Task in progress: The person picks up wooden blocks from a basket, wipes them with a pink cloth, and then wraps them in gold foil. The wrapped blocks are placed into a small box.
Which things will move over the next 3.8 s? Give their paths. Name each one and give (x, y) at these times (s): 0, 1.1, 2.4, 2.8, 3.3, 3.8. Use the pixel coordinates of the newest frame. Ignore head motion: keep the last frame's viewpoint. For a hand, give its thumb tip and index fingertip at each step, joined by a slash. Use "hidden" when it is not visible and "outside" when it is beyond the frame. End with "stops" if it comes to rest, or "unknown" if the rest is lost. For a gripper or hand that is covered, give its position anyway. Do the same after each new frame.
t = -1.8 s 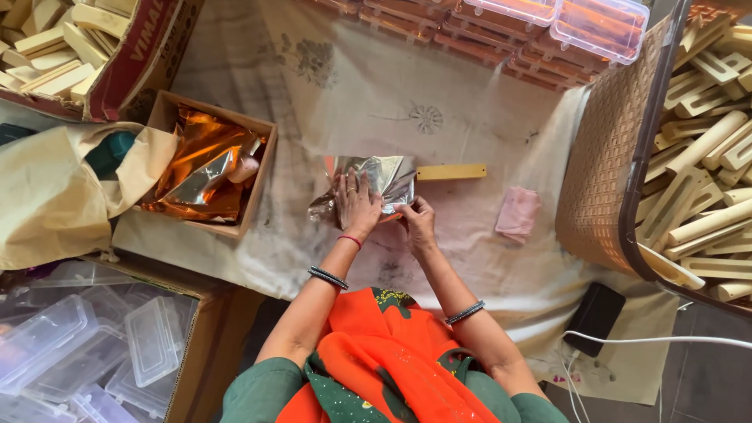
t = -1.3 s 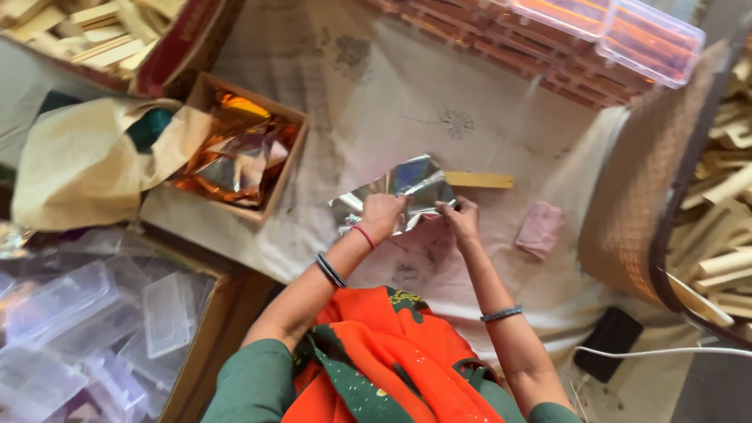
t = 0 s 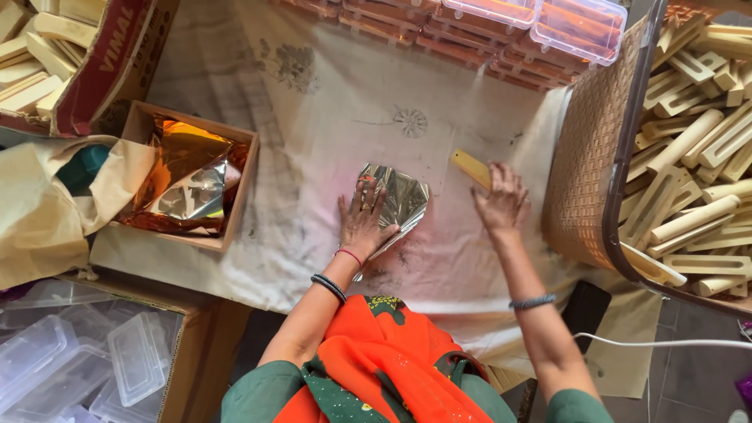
gold and silver foil sheet: (391, 208) (386, 232) (384, 217) (382, 221) stops
wooden block: (479, 173) (486, 171) (475, 171) (393, 191) (386, 187) (387, 189)
left hand: (397, 229)/(382, 187) (406, 249)/(401, 204) (409, 248)/(405, 199) (406, 251)/(401, 205) (402, 252)/(399, 211) (400, 253)/(398, 211)
right hand: (472, 188)/(490, 164) (429, 273)/(412, 259) (480, 186)/(484, 170) (408, 200)/(405, 184) (400, 199)/(398, 182) (397, 203)/(396, 178)

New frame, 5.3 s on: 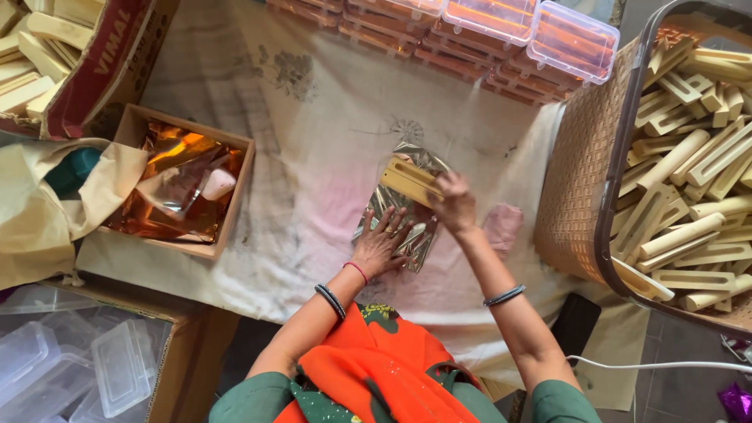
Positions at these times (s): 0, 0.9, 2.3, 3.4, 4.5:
right hand: (429, 188)/(433, 182) (407, 207)/(409, 189) (405, 203)/(406, 182) (424, 184)/(424, 164) (419, 190)/(418, 169)

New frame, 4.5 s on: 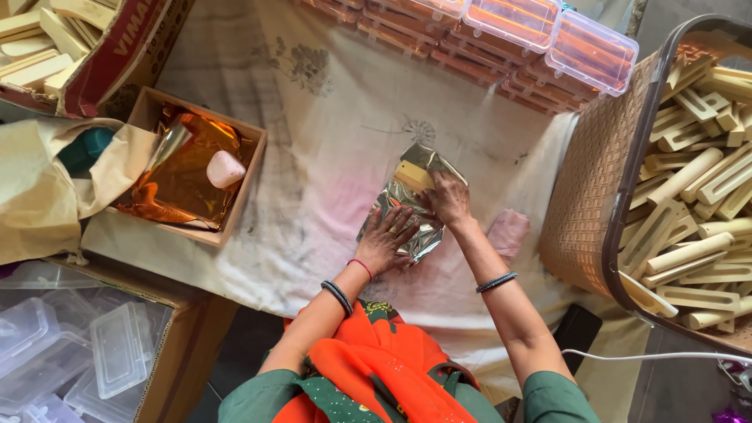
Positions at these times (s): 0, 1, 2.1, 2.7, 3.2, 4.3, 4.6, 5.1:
wooden block: (421, 181) (426, 185) (422, 187) (423, 194) (429, 196) (418, 184) stops
left hand: (410, 261)/(419, 221) (414, 265)/(418, 223) (407, 173)/(428, 151) (409, 172)/(410, 173) (406, 181)/(411, 173) (384, 241)/(385, 213) (376, 251)/(379, 225) (379, 252)/(378, 226)
right hand: (427, 190)/(428, 169) (444, 176)/(452, 168) (446, 200)/(444, 187) (450, 205)/(456, 191) (458, 211)/(461, 206) (433, 206)/(444, 180) (435, 209)/(451, 182) (424, 198)/(433, 175)

